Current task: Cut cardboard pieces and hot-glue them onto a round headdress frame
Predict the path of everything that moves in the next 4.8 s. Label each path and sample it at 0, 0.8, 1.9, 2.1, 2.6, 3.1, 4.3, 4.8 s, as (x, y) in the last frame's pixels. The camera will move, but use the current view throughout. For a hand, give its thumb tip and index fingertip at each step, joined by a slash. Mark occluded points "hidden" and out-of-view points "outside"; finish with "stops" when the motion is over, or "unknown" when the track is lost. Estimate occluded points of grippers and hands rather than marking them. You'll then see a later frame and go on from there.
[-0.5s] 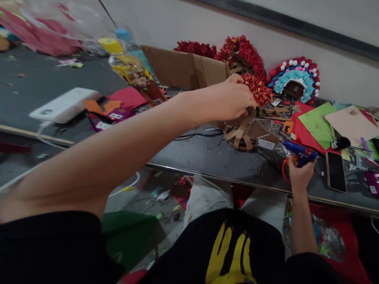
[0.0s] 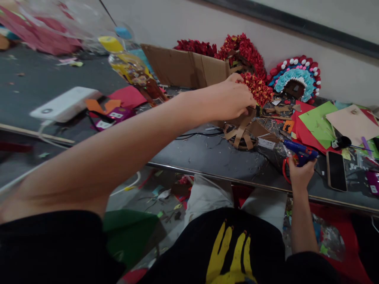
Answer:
blue hot glue gun: (301, 152) (301, 151) (297, 139) (297, 139) (309, 136) stops
left hand: (244, 109)/(247, 114) (246, 111)/(252, 117) (253, 111)/(254, 110) (246, 112)/(250, 100) (222, 115)/(218, 98) (224, 117)/(225, 116) stops
right hand: (289, 155)/(305, 154) (289, 155)/(305, 154) (295, 144)/(301, 142) (296, 145)/(301, 144) (320, 134)/(322, 135) (264, 129)/(263, 128) (264, 126)/(262, 127) (264, 124)/(262, 127)

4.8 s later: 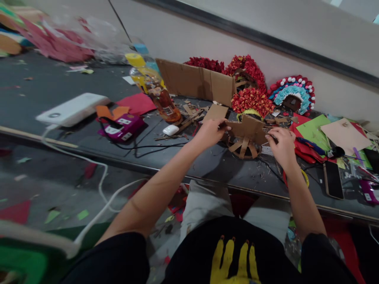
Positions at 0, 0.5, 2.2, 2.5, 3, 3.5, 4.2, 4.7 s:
round cardboard headdress frame: (245, 140) (246, 141) (254, 144) (252, 143) (257, 148) (256, 145) (252, 141) (252, 134)
petal-shaped cardboard piece: (250, 127) (251, 128) (266, 131) (260, 128) (266, 130) (266, 130) (260, 123) (263, 121)
blue hot glue gun: (309, 146) (309, 146) (331, 134) (321, 142) (321, 147) (316, 151) (313, 158) (317, 161)
left hand: (228, 128)/(230, 124) (229, 129)/(229, 126) (240, 139)/(234, 142) (248, 160)/(245, 162) (269, 167)/(267, 165) (259, 153)/(256, 157) (263, 156)/(260, 158) (264, 155)/(259, 158)
right hand: (267, 134)/(265, 136) (269, 137)/(267, 135) (313, 144)/(324, 141) (305, 148)/(314, 144) (304, 153)/(313, 150) (302, 157)/(316, 156) (299, 162)/(312, 164) (301, 166)/(316, 165)

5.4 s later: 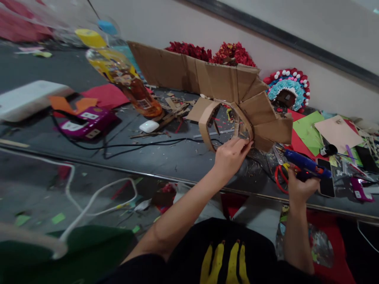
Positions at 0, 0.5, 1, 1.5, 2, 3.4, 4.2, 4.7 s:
petal-shaped cardboard piece: (258, 109) (264, 110) (264, 109) (263, 108) (262, 107) (260, 107) (256, 104) (246, 99)
blue hot glue gun: (306, 165) (298, 159) (296, 158) (300, 160) (304, 162) (306, 158) (307, 160) (308, 144)
right hand: (289, 165)/(303, 166) (287, 162)/(297, 165) (288, 163)/(297, 164) (292, 165)/(301, 165) (295, 165)/(304, 166) (293, 162)/(301, 167) (294, 164)/(303, 166) (302, 152)/(310, 151)

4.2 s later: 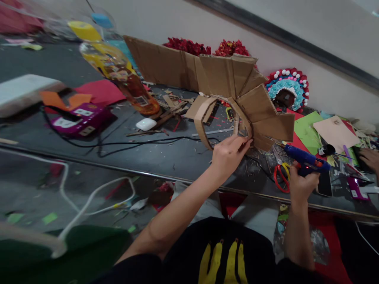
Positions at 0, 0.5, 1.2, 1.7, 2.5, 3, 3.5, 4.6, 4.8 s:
round cardboard headdress frame: (239, 115) (235, 116) (239, 122) (240, 121) (243, 124) (242, 121) (242, 122) (238, 108) (240, 110)
petal-shaped cardboard piece: (256, 103) (246, 98) (249, 103) (252, 107) (257, 108) (255, 106) (255, 108) hidden hidden
blue hot glue gun: (306, 160) (307, 144) (301, 139) (301, 143) (301, 143) (301, 143) (301, 143) (289, 140) (288, 139)
left hand: (251, 141)/(246, 145) (246, 138)/(241, 142) (247, 141)/(243, 145) (250, 144)/(244, 148) (250, 147)/(245, 153) (251, 147)/(245, 152) (252, 150)/(246, 154) (232, 126)/(232, 128) (233, 125)/(233, 128)
right hand: (293, 163)/(302, 166) (301, 151)/(309, 151) (302, 146)/(305, 142) (305, 138)/(302, 134) (287, 150)/(290, 140) (284, 155)/(293, 139) (269, 161)/(270, 159) (290, 142)/(294, 143) (289, 142)/(292, 143)

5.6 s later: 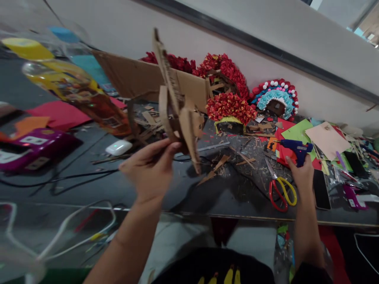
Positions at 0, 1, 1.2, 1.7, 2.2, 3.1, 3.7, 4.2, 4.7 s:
round cardboard headdress frame: (172, 114) (175, 149) (175, 149) (175, 149) (175, 149) (175, 149) (175, 149) (208, 141) (241, 150)
petal-shaped cardboard piece: hidden hidden hidden hidden hidden hidden (171, 133) (192, 113) (246, 130)
translucent glue stick: (210, 148) (210, 148) (210, 148) (235, 154) (251, 157) (257, 164) (226, 203) stops
left hand: (178, 143)/(171, 142) (125, 156)/(125, 153) (178, 186)/(187, 182) (222, 152)/(221, 150) (243, 159)/(247, 158) (250, 162)/(252, 159) (168, 174)/(153, 168) (170, 147)/(168, 146) (217, 148)/(216, 147)

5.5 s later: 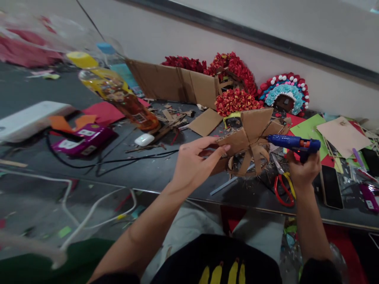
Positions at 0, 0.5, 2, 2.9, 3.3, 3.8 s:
round cardboard headdress frame: (250, 145) (251, 148) (248, 153) stops
petal-shaped cardboard piece: (256, 124) (256, 126) (255, 133) stops
blue hot glue gun: (297, 145) (301, 145) (308, 146) (300, 148) (302, 149) (306, 147)
left hand: (228, 147)/(225, 145) (228, 148)/(228, 147) (226, 153)/(225, 155) stops
right hand: (287, 151)/(305, 142) (291, 152)/(310, 144) (297, 152)/(315, 146) (294, 155)/(306, 148) (297, 153)/(308, 149) (301, 151)/(312, 146)

